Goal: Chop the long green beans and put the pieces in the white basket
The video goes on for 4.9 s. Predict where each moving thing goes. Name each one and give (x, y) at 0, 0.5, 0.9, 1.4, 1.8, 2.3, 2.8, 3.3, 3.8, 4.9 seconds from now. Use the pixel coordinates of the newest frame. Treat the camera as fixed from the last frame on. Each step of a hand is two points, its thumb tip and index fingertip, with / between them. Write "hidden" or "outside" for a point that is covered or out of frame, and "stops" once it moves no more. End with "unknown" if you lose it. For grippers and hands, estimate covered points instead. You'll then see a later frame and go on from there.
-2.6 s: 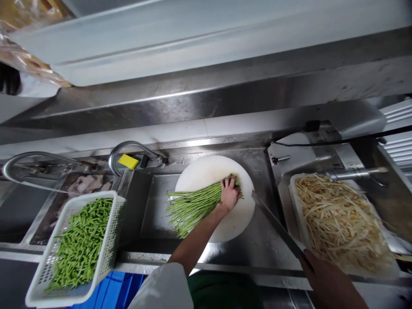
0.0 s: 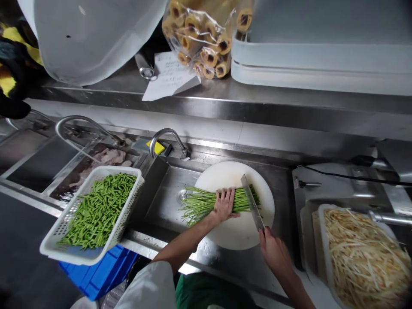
steel cleaver: (253, 205) (251, 197) (241, 203) (236, 199) (227, 200) (227, 209) (223, 203) (225, 210) (219, 202) (222, 206)
bunch of long green beans: (220, 202) (220, 200) (223, 202) (222, 202) (224, 201) (225, 202) (226, 202) (230, 200) (232, 199) (236, 198)
left hand: (241, 215)/(234, 189) (238, 214)/(229, 188) (226, 214)/(222, 193) (221, 222)/(213, 193) (218, 214)/(214, 196) (217, 218)/(204, 194) (212, 214)/(208, 199) (217, 220)/(204, 199) (213, 214)/(209, 199) (213, 215)/(210, 202)
right hand: (261, 232)/(261, 237) (257, 219)/(256, 224) (248, 226)/(247, 231) (243, 225)/(243, 229) (235, 223)/(234, 227) (239, 235)/(239, 240) (233, 219)/(234, 225) (239, 235)/(240, 238) (230, 218)/(232, 223) (233, 224)/(236, 229)

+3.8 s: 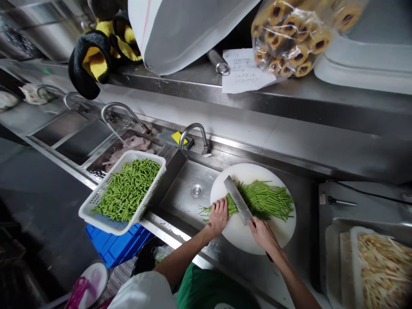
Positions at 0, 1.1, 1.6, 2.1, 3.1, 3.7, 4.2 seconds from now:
steel cleaver: (239, 202) (241, 207) (233, 212) (232, 206) (230, 214) (282, 237) (302, 253)
left hand: (231, 212)/(228, 197) (230, 213)/(229, 200) (229, 224)/(227, 210) (227, 217)/(229, 210) (221, 222)/(224, 223) (165, 255)/(163, 256) (224, 208)/(223, 198)
right hand: (250, 220)/(250, 225) (252, 226)/(253, 232) (246, 236)/(247, 241) (243, 227)/(245, 232) (243, 234)/(245, 241) (282, 267)/(287, 282) (301, 281)/(304, 304)

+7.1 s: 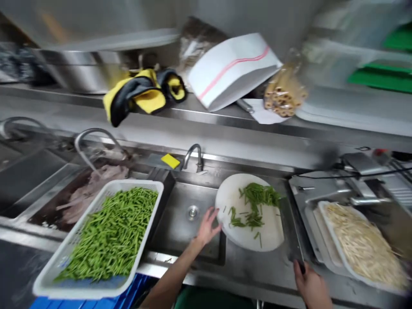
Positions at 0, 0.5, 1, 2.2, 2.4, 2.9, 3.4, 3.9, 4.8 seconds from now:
steel cleaver: (295, 236) (291, 211) (284, 207) (289, 216) (282, 211) (140, 226) (214, 211) (298, 248) (283, 236)
scoop of chopped green beans: (259, 197) (259, 197) (254, 203) (276, 203) (269, 197) (135, 215) hidden hidden hidden
small pile of chopped green beans: hidden hidden hidden (254, 215) (254, 215) (254, 215) (254, 215) (254, 215) (265, 213)
left hand: (219, 225)/(218, 211) (248, 204)/(241, 193) (257, 191)/(255, 183) (293, 206)/(290, 192) (285, 201)/(282, 187) (137, 213)/(128, 203) (124, 233)/(128, 228) (245, 220)/(246, 213) (269, 226)/(268, 209)
right hand: (292, 262)/(293, 269) (296, 225)/(295, 229) (292, 223)/(295, 231) (283, 223)/(287, 235) (276, 220)/(280, 232) (141, 235)/(150, 239) (214, 233)/(222, 243) (299, 271)/(304, 286) (287, 255)/(291, 267)

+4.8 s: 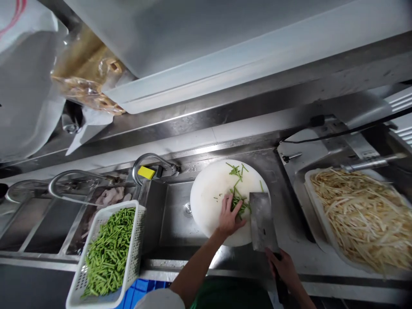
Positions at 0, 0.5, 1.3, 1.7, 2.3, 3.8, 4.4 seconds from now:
steel cleaver: (263, 225) (255, 229) (117, 275) (214, 238) (284, 255) (278, 221) (277, 233)
small pile of chopped green beans: (239, 204) (249, 203) (89, 264) hidden hidden hidden hidden
left hand: (245, 218)/(242, 199) (260, 215)/(262, 202) (97, 259)/(98, 248) (151, 235)/(158, 230) (204, 210)/(207, 211) (235, 180)/(233, 180) (225, 198)/(227, 190)
right hand: (264, 248)/(270, 260) (249, 247)/(254, 259) (125, 290)/(133, 289) (212, 269)/(222, 278) (282, 282)/(287, 300) (280, 242)/(286, 259) (281, 256)/(286, 271)

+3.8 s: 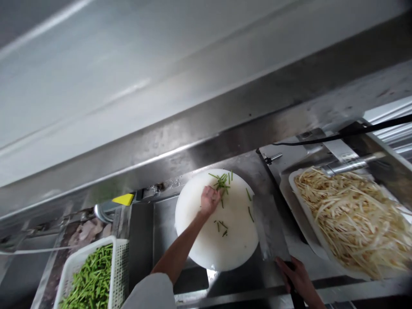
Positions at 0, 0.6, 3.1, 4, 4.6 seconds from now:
steel cleaver: (270, 232) (271, 246) (278, 232) (274, 219) (246, 216)
few loose green bean pieces: (222, 183) (222, 183) (227, 187) (233, 205) (239, 198)
left hand: (220, 193)/(219, 194) (211, 218)/(213, 207) (240, 186)/(242, 181) (227, 206)/(223, 192) (249, 207)/(242, 192)
right hand: (276, 258)/(285, 276) (278, 276)/(286, 291) (278, 257)/(285, 270) (276, 243)/(285, 254) (246, 239)/(254, 249)

